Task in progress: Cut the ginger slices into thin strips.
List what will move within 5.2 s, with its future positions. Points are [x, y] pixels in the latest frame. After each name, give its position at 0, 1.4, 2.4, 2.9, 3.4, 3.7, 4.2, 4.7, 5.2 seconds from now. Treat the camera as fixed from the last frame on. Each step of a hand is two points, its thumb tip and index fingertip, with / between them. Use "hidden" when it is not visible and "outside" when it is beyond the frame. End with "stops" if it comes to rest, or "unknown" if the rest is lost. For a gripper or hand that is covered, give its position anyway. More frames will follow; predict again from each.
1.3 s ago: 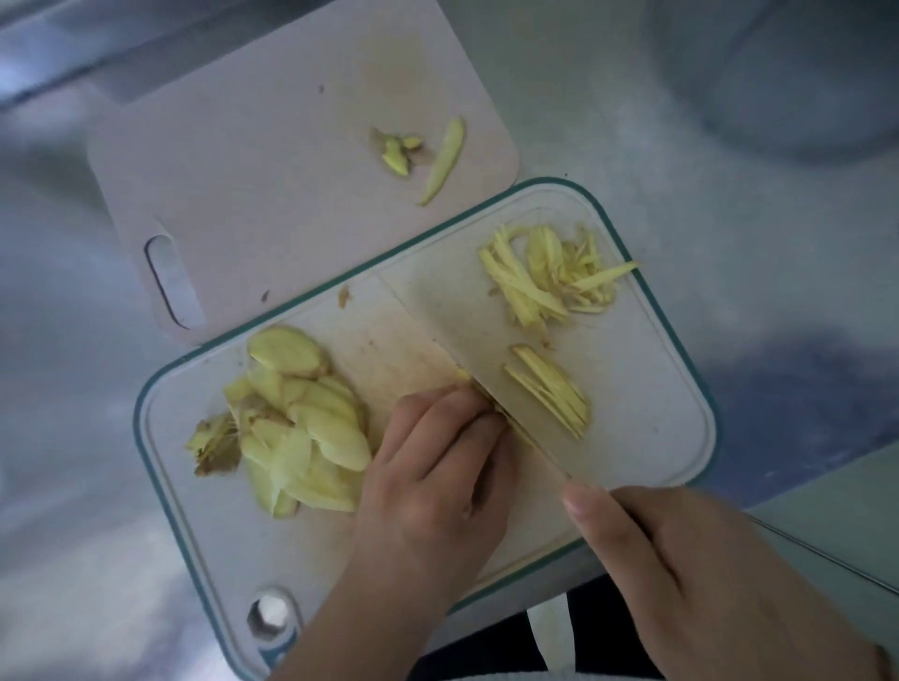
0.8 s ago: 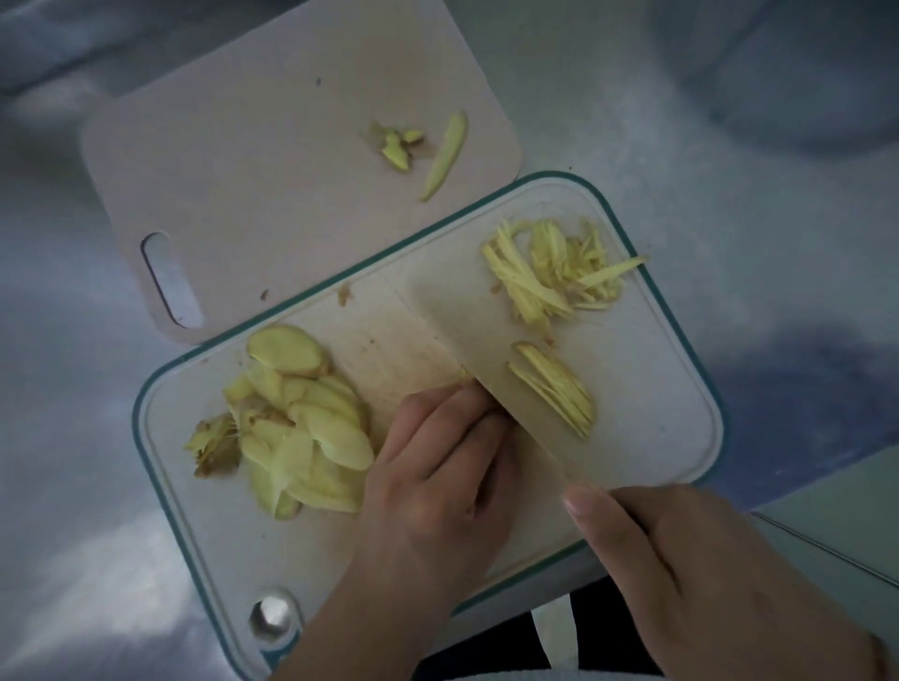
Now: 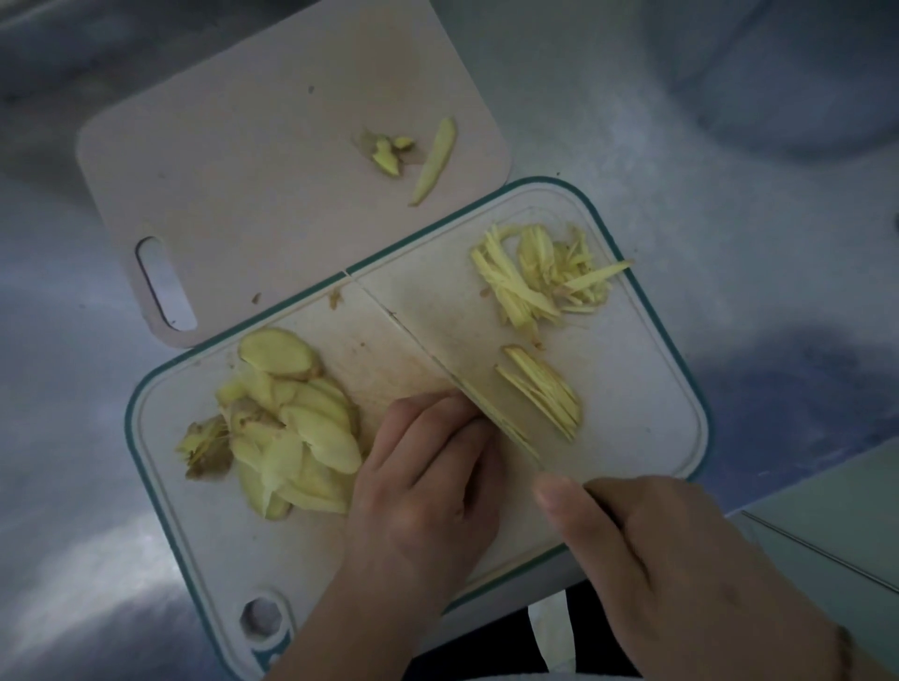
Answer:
cleaver with black handle: [471, 393] [495, 431] [511, 381] [568, 409] [566, 411] [575, 402] [498, 365] [466, 363] [496, 360]
small stack of ginger slices: [492, 413] [477, 400] [498, 345] [558, 345] [530, 349] [511, 352] [476, 357] stops
bunch of ginger strips: [542, 390] [542, 390] [542, 390] [560, 349] stops
stack of long ginger slices: [326, 438] [326, 438] [326, 438] [326, 438] [326, 438] [326, 438] [339, 446] [355, 454] [459, 451]
left hand: [470, 417]/[474, 423] [472, 432]/[481, 429] [466, 491]/[446, 484] [562, 404]/[502, 370] [605, 408]/[538, 357] [610, 398]/[551, 392] [332, 418]/[352, 381] [381, 456]/[365, 445] [353, 419]/[361, 383]
right hand: [545, 491]/[607, 584] [540, 504]/[567, 584] [612, 473]/[683, 506] [585, 467]/[674, 499] [585, 478]/[672, 489] [586, 482]/[672, 492] [584, 474]/[651, 494] [513, 427]/[633, 495] [563, 442]/[659, 491]

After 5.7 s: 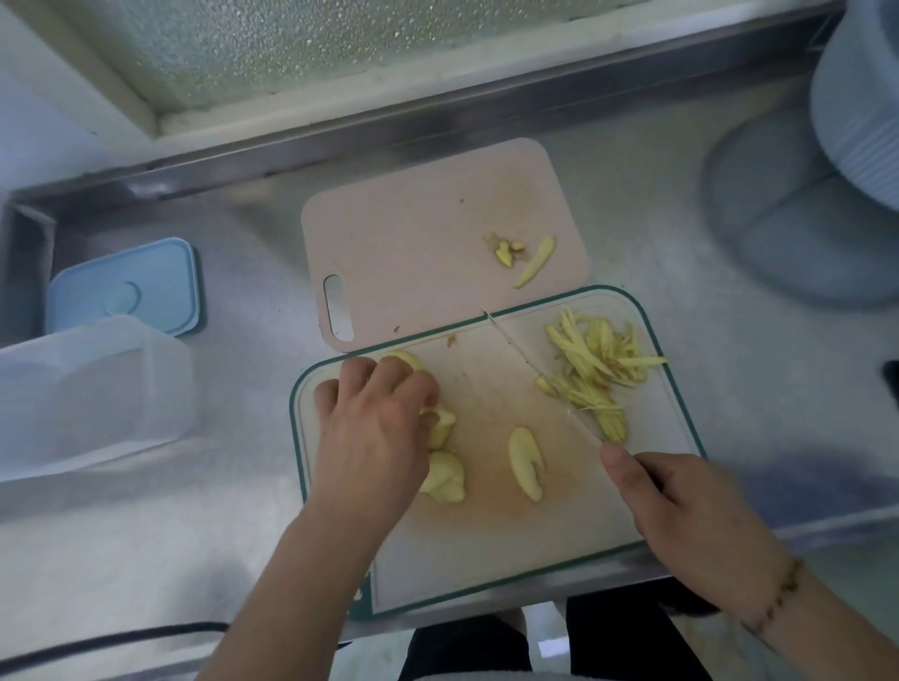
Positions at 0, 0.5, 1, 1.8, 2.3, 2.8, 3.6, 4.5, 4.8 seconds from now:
cleaver with black handle: [566, 402] [579, 400] [605, 424] [633, 429] [591, 446] [567, 468] [554, 455] [543, 451] [530, 430]
left hand: [416, 428]/[424, 407] [514, 460]/[506, 430] [578, 403]/[566, 410] [495, 488]/[527, 472] [543, 473]/[537, 464] [545, 478]/[543, 464] [540, 473]/[539, 461] stops
right hand: [609, 455]/[654, 516] [626, 463]/[672, 524] [608, 464]/[684, 512] [685, 440]/[743, 513] [639, 503]/[668, 576] [665, 544]/[611, 564] [627, 508]/[624, 564] [600, 490]/[611, 562] [614, 501]/[580, 525]

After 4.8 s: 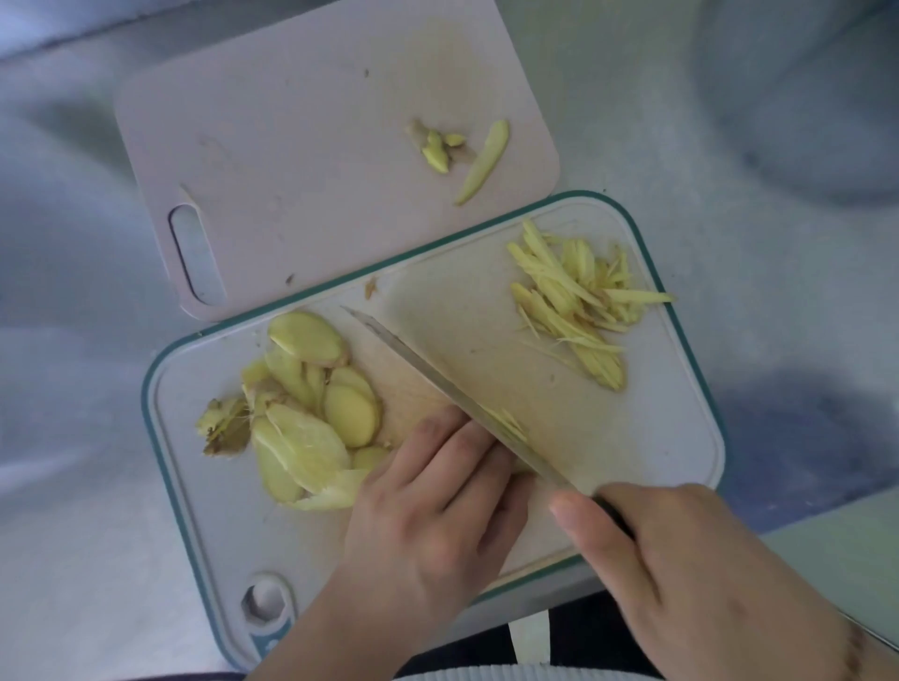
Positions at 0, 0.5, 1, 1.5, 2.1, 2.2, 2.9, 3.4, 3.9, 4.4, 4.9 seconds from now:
cleaver with black handle: [489, 421] [510, 438] [492, 425] [507, 445] [490, 431] [507, 447] [474, 419] [472, 420] [477, 425] [490, 453] [486, 458]
left hand: [511, 455]/[502, 440] [507, 453]/[497, 436] [505, 452]/[495, 440] [497, 449]/[489, 444] [502, 451]/[497, 445] [498, 451]/[494, 446] [478, 448]/[487, 444] [481, 442]/[485, 447] [478, 450]/[485, 449] [477, 451]/[482, 452] [471, 451]/[477, 458]
right hand: [634, 560]/[567, 542] [610, 529]/[631, 591] [610, 539]/[578, 558] outside/[593, 597] [597, 528]/[572, 567] [593, 534]/[605, 609] [570, 524]/[586, 567] [584, 547]/[558, 562] [556, 544]/[581, 604] [601, 576]/[597, 610] [573, 552]/[594, 640]

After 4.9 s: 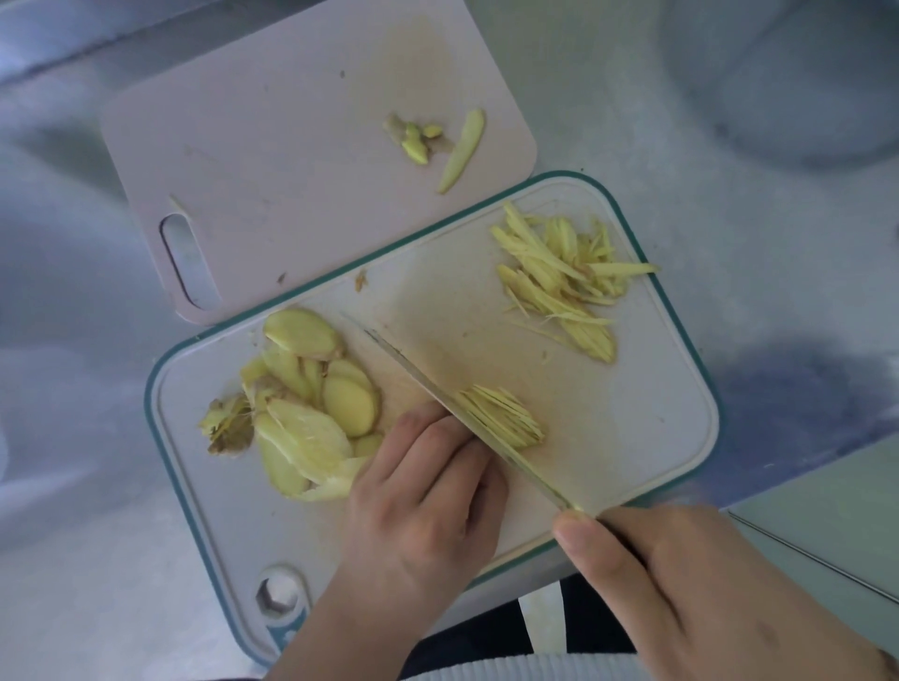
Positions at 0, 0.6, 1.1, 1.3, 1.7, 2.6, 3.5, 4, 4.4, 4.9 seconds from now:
cleaver with black handle: [483, 433] [470, 411] [467, 419] [501, 460] [503, 463] [515, 342] [494, 369] [560, 347] [563, 322] [512, 326]
stack of long ginger slices: [500, 418] [500, 417] [500, 418] [498, 417] [497, 416] [532, 315] [539, 316] stops
left hand: [471, 432]/[477, 438] [472, 432]/[476, 433] [463, 434]/[473, 441] [457, 437]/[471, 451] [451, 438]/[471, 458] [474, 460]/[475, 465] [603, 281]/[570, 307] [351, 248]/[374, 240] [322, 378]/[300, 334] [379, 384]/[382, 381]
right hand: [571, 509]/[601, 599] [576, 514]/[569, 548] [543, 513]/[597, 587] [600, 548]/[558, 579] [592, 563]/[586, 605] [603, 388]/[687, 448] [604, 426]/[693, 438] [691, 450]/[680, 410] [631, 386]/[713, 437] [584, 389]/[674, 454]

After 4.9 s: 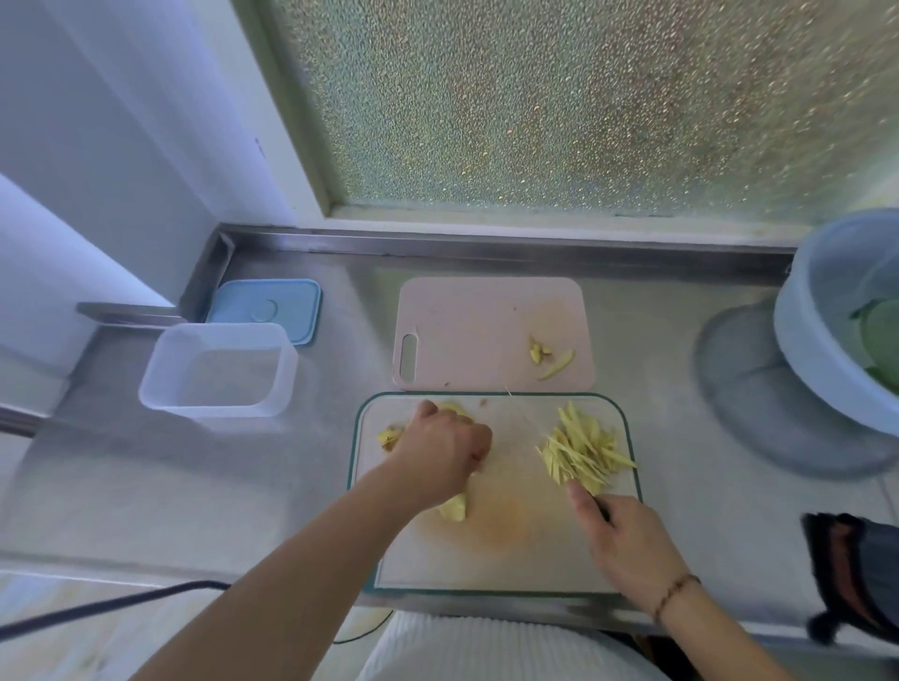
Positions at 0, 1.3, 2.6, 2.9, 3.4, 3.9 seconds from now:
cleaver with black handle: [551, 449] [574, 456] [574, 455] [576, 455] stops
stack of oval ginger slices: [475, 452] [508, 451] [507, 458] stops
left hand: [474, 454]/[475, 454] [516, 519]/[523, 503] [448, 464]/[451, 447] [482, 434]/[489, 442] [406, 439]/[450, 434] [505, 428]/[511, 422]
right hand: [570, 485]/[601, 539] [600, 500]/[621, 556] [602, 496]/[625, 551] [606, 500]/[627, 556] [610, 493]/[628, 556] [612, 493]/[633, 556]

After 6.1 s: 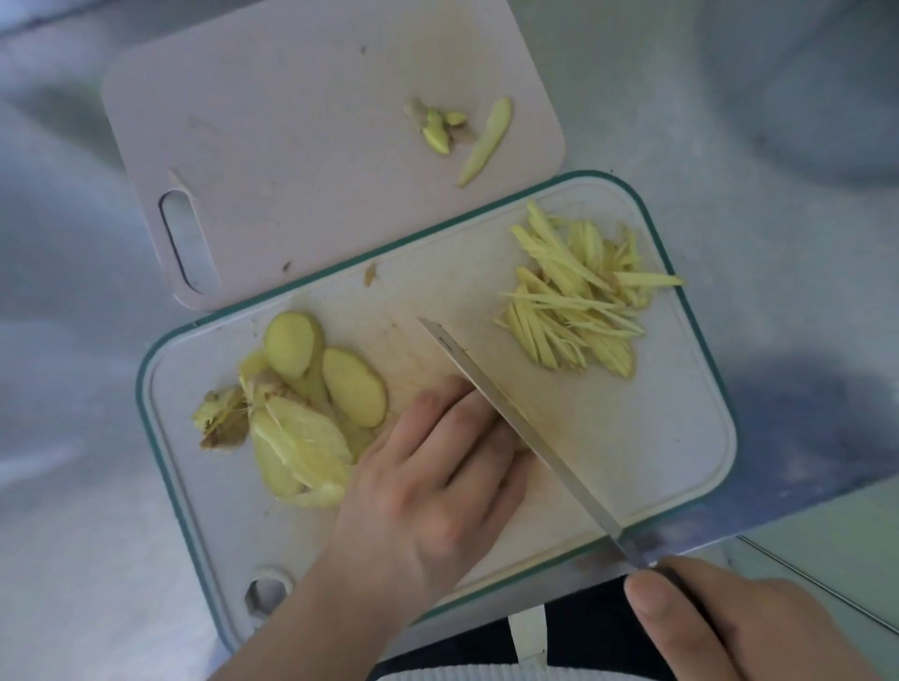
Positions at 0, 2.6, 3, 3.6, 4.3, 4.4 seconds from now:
cleaver with black handle: [548, 456] [517, 431] [536, 459] [518, 444] [506, 428] [505, 426]
left hand: [506, 429]/[496, 421] [483, 417]/[484, 413] [473, 419]/[480, 418] [475, 415]/[480, 426] [471, 412]/[479, 417] [474, 415]/[480, 418]
right hand: [653, 520]/[603, 589] [642, 537]/[622, 602] [615, 540]/[580, 612] [557, 610]/[566, 627] unknown

